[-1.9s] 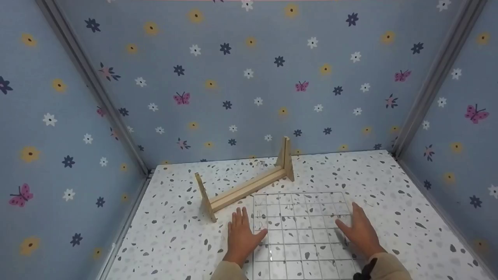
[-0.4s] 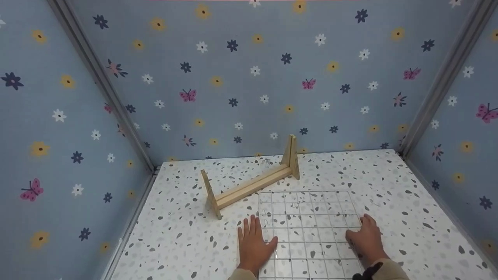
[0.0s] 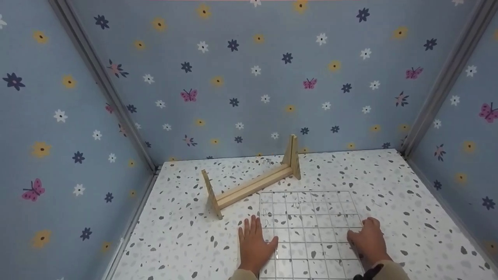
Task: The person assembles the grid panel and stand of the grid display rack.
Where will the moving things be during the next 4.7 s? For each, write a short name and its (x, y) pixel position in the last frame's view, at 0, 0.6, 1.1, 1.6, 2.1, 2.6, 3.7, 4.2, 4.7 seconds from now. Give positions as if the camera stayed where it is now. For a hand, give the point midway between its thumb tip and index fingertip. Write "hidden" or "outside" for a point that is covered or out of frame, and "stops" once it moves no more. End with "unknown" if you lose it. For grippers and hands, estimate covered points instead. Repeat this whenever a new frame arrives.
white wire grid panel: (313, 232) (312, 233) (310, 233) (311, 230) (308, 221) (305, 216) (300, 203) stops
left hand: (261, 222) (261, 222) (258, 221) (259, 217) (256, 211) (251, 204) (247, 191) (246, 188) (245, 186)
right hand: (352, 225) (351, 222) (349, 222) (350, 217) (348, 209) (343, 198) (340, 182) (339, 180) (339, 178)

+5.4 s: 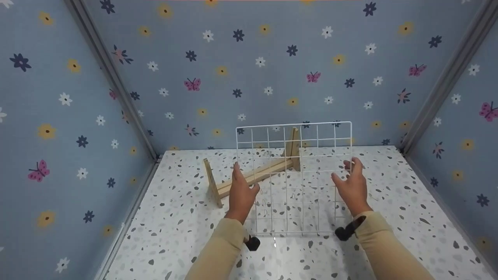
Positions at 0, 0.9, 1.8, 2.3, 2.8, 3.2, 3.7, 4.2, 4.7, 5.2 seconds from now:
white wire grid panel: (296, 182) (294, 175) stops
left hand: (242, 169) (240, 162) (239, 159) (240, 162) (239, 164) (241, 168) stops
right hand: (336, 161) (337, 155) (337, 153) (338, 156) (335, 160) (336, 160) (322, 172) (297, 174) (285, 170) (282, 169)

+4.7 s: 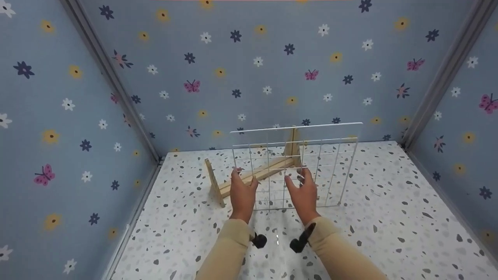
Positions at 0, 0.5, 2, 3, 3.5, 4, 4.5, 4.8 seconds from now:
white wire grid panel: (294, 172) (294, 172) (303, 161) (319, 158) stops
left hand: (242, 168) (243, 169) (233, 158) (203, 157) (203, 157) (204, 158) (207, 159) (210, 160)
right hand: (286, 168) (283, 167) (293, 154) (308, 152) stops

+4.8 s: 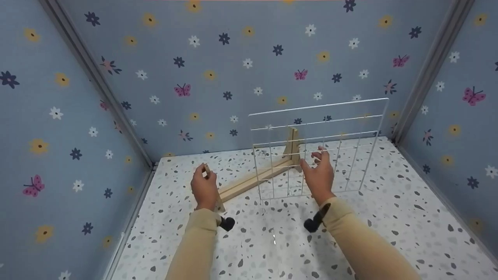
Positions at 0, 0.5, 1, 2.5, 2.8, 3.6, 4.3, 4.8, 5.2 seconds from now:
white wire grid panel: (314, 155) (314, 153) (314, 151) (315, 132) (315, 130) (308, 122) (303, 116) (298, 112) (296, 111)
wooden rack stand: (258, 179) (262, 181) (267, 182) (279, 188) (282, 189) (291, 192) stops
left hand: (204, 163) (209, 164) (214, 165) (225, 165) (227, 166) (235, 165) stops
right hand: (304, 149) (303, 147) (304, 145) (304, 128) (304, 126) (299, 119) (293, 114) (287, 112) (284, 110)

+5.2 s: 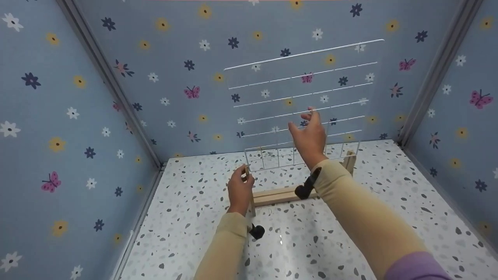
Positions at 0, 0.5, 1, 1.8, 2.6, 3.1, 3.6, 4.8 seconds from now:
white wire grid panel: (303, 113) (302, 113) (302, 113) (302, 116) (303, 123) (303, 125) (304, 128) (304, 137)
right hand: (292, 112) (291, 111) (291, 112) (292, 115) (293, 120) (294, 123) (293, 127) (293, 135)

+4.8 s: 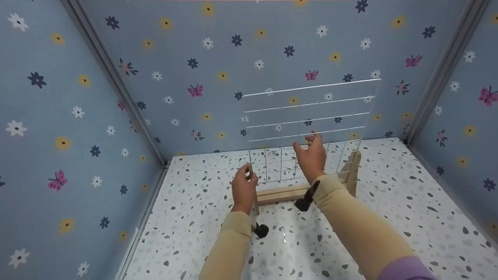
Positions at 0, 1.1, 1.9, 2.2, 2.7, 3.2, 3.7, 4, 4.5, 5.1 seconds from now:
white wire grid panel: (308, 135) (308, 138) (306, 144) (306, 145) (306, 147) stops
right hand: (297, 133) (297, 135) (295, 142) (295, 142) (295, 146) (295, 147) (295, 150) (295, 152) (294, 152) (315, 155)

